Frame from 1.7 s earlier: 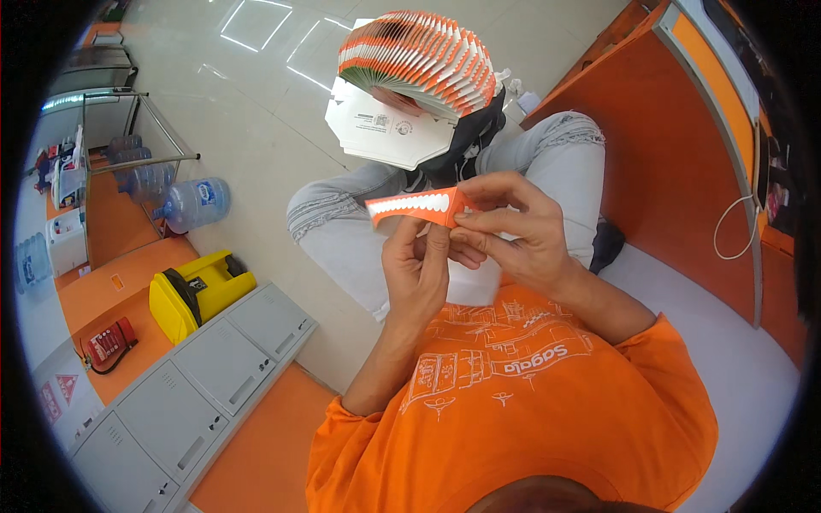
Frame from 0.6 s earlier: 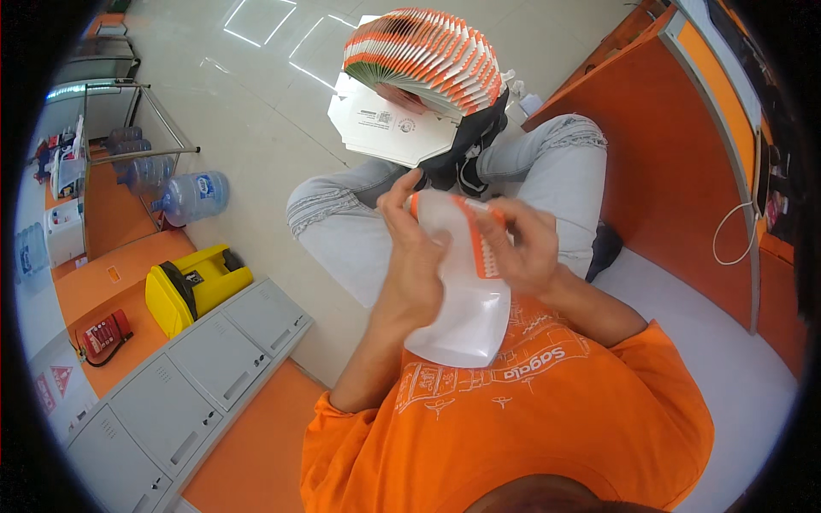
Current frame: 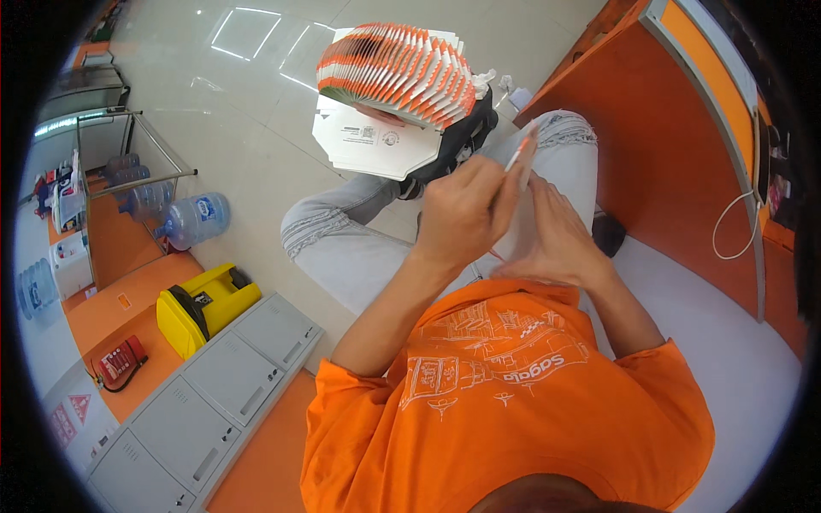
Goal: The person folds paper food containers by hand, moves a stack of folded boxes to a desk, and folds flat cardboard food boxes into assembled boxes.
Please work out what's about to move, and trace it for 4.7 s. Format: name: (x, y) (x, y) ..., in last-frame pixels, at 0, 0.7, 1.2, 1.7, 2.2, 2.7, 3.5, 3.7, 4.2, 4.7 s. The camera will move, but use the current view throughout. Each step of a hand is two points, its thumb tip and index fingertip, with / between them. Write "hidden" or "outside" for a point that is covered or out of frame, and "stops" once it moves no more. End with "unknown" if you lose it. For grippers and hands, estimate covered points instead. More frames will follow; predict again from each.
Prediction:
orange and white paper food container: (516, 199) (503, 101) (457, 76) (445, 87) hidden hidden hidden hidden hidden hidden
stack of folded orange and white containers: (396, 73) (408, 65) (391, 56) (394, 66) (403, 67) (419, 71) (395, 80) (450, 54) hidden hidden
left hand: (514, 171)/(496, 192) (431, 125)/(389, 44) (384, 98)/(373, 47) (387, 109)/(373, 52) (407, 111)/(377, 50) (408, 118)/(357, 55) (312, 83)/(339, 65) (321, 47)/(352, 27) unknown
right hand: (502, 251)/(519, 166) (441, 128)/(445, 77) (397, 110)/(404, 63) (365, 124)/(368, 72) (366, 116)/(369, 72) (382, 102)/(375, 56) (390, 122)/(388, 63) (463, 100)/(457, 19) unknown

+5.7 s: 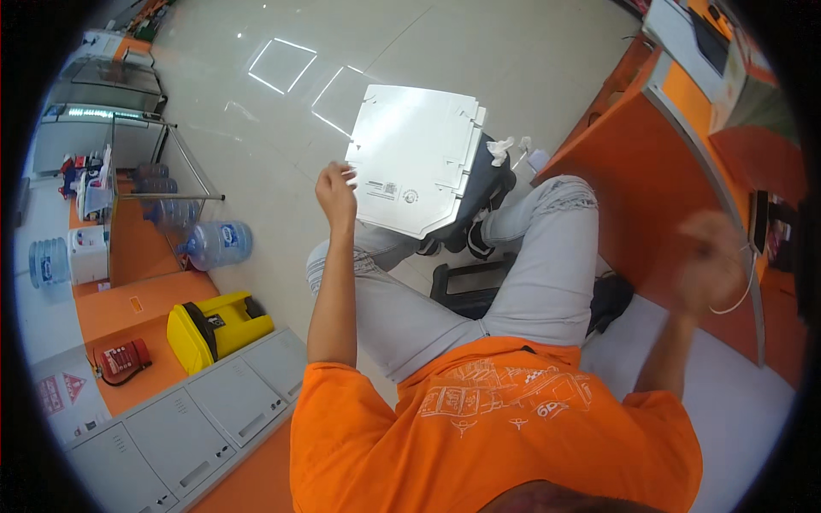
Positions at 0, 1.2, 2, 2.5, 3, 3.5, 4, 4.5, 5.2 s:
large stack of flat white box blanks: (413, 156) (415, 166) (415, 150) (433, 159) (426, 143) (432, 168) (435, 168) (437, 165) (434, 151)
left hand: (342, 167)/(339, 165) (355, 203)/(343, 196) (366, 173)/(352, 168) (364, 192)/(338, 187) (365, 183)/(343, 173) (379, 181)/(360, 183) (376, 181)/(359, 186) (378, 178)/(364, 187) (411, 203)/(380, 164)
right hand: (715, 224)/(700, 214) (605, 192)/(602, 197) (457, 129)/(481, 116) (478, 141)/(492, 122) (473, 134)/(496, 114) (482, 163)/(506, 146) (480, 160)/(501, 148) (482, 152)/(495, 141) (475, 165)/(478, 159)

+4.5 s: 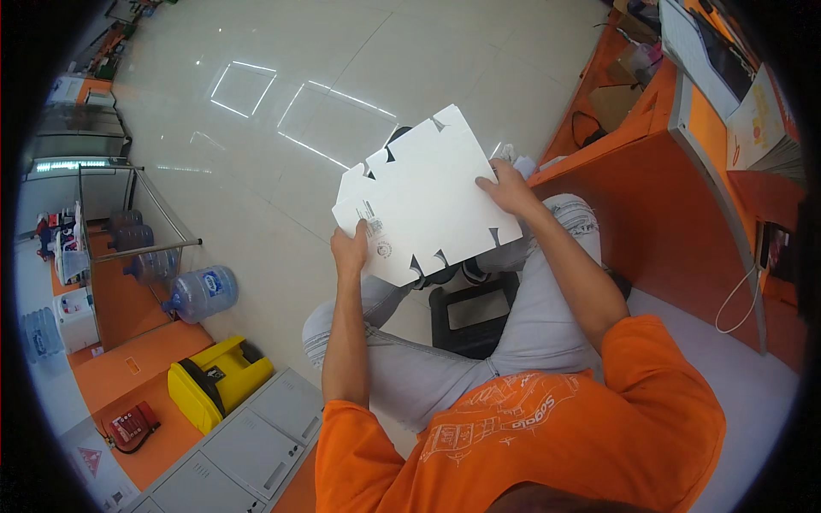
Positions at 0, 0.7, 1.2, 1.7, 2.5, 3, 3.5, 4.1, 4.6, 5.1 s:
thin bunch of white and blue box blanks: hidden hidden (418, 203) (411, 198) (405, 187) (396, 186) (400, 201) (371, 242) (399, 207) (392, 199)
left hand: (365, 220)/(350, 228) (411, 266)/(371, 224) (429, 280)/(432, 255) (419, 277)/(425, 255) (429, 234)/(411, 233) (416, 218)/(398, 190) (413, 284)/(409, 273) (411, 286)/(412, 273) (442, 251)/(441, 246) (447, 238)/(427, 232)
right hand: (475, 183)/(488, 167) (476, 210)/(477, 199) (463, 268)/(468, 258) (457, 256)/(455, 250) (425, 240)/(438, 220) (420, 232)/(406, 201) (443, 260)/(435, 253) (468, 258)/(455, 251) (483, 239)/(476, 230) (475, 220)/(471, 212)

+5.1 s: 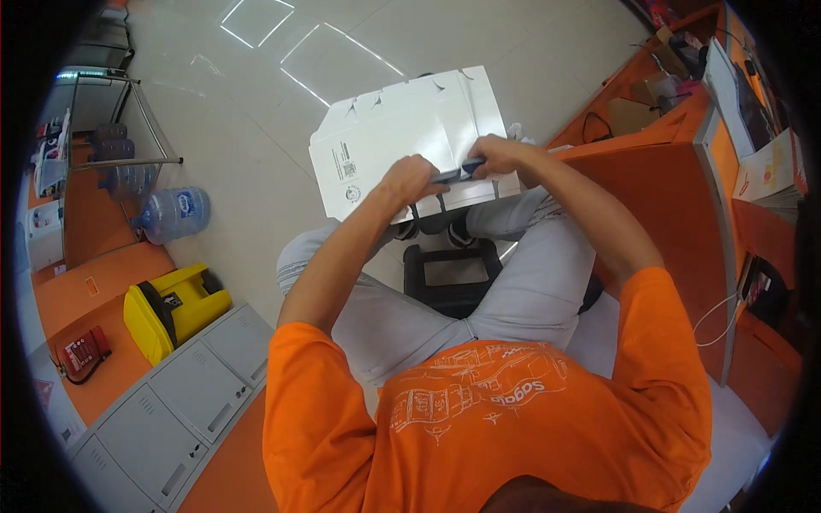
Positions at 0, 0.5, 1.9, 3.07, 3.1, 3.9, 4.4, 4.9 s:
thin bunch of white and blue box blanks: (402, 139) (398, 143) (431, 169) (407, 156) (406, 155) (400, 166) (404, 160) (405, 160)
left hand: (449, 189)/(429, 179) (421, 204)/(425, 190) (430, 189)/(414, 172) (451, 177)/(446, 147) (452, 176)/(449, 145) (393, 230)/(397, 212) (397, 203)/(394, 198) (412, 192)/(398, 164)
right hand: (479, 179)/(476, 171) (477, 181)/(472, 171) (496, 179)/(499, 172) (474, 185)/(471, 168) (475, 185)/(471, 166) (459, 219)/(454, 199) (445, 206)/(442, 204) (448, 218)/(440, 207)

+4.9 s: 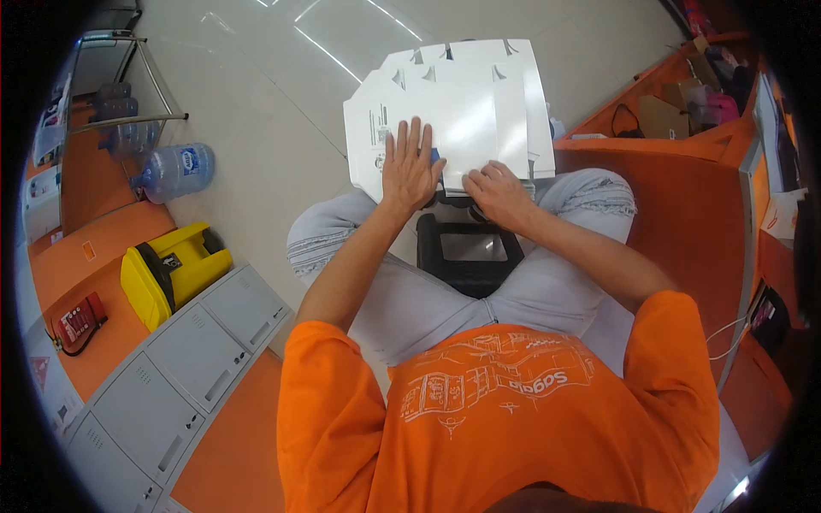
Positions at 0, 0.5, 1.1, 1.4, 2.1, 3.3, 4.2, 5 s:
thin bunch of white and blue box blanks: (440, 128) (439, 134) (445, 144) (446, 143) (447, 139) (473, 88) (457, 125) (448, 137)
left hand: (444, 163)/(432, 132) (433, 134)/(416, 96) (427, 118)/(420, 75) (428, 117)/(421, 74) (427, 119)/(423, 73) (426, 91)/(409, 77) (421, 87)/(417, 81) (450, 117)/(435, 81)
right hand: (480, 195)/(472, 183) (459, 157)/(466, 113) (473, 122)/(468, 72) (473, 123)/(469, 71) (473, 125)/(471, 78) (520, 79)/(522, 53) (480, 91)/(473, 78) (477, 101)/(471, 90)

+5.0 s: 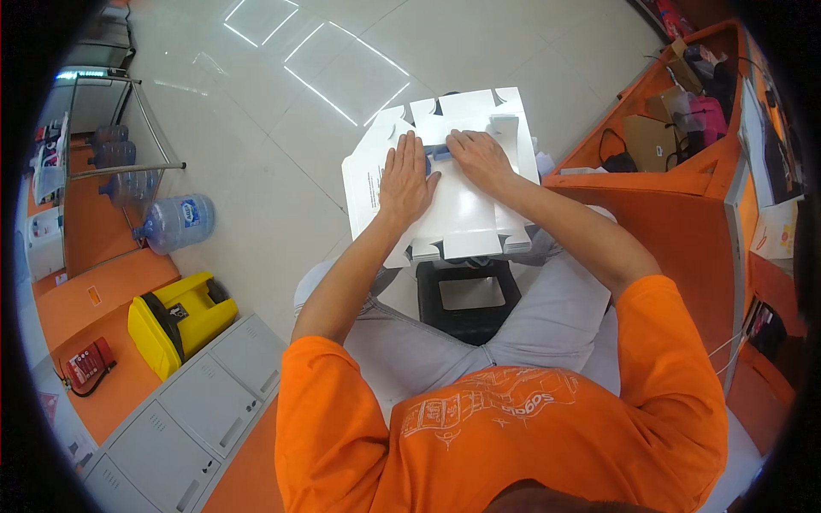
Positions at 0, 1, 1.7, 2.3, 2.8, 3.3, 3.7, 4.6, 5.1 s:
thin bunch of white and blue box blanks: (436, 195) (442, 199) (442, 188) (438, 196) (434, 198) (431, 195) (432, 190) (417, 183) (426, 181)
left hand: (437, 174)/(419, 139) (445, 176)/(422, 135) (461, 148)/(457, 134) (462, 158)/(464, 154) (475, 178)/(469, 146) (457, 139)/(446, 108) (371, 198)/(342, 197) (360, 197)/(347, 187) (391, 182)/(379, 171)
right hand: (462, 155)/(456, 144) (439, 202)/(446, 145) (506, 163)/(502, 133) (500, 180)/(504, 150) (483, 187)/(502, 147) (473, 138)/(483, 114) (452, 158)/(462, 120) (403, 247)/(409, 182) (424, 231)/(420, 164)

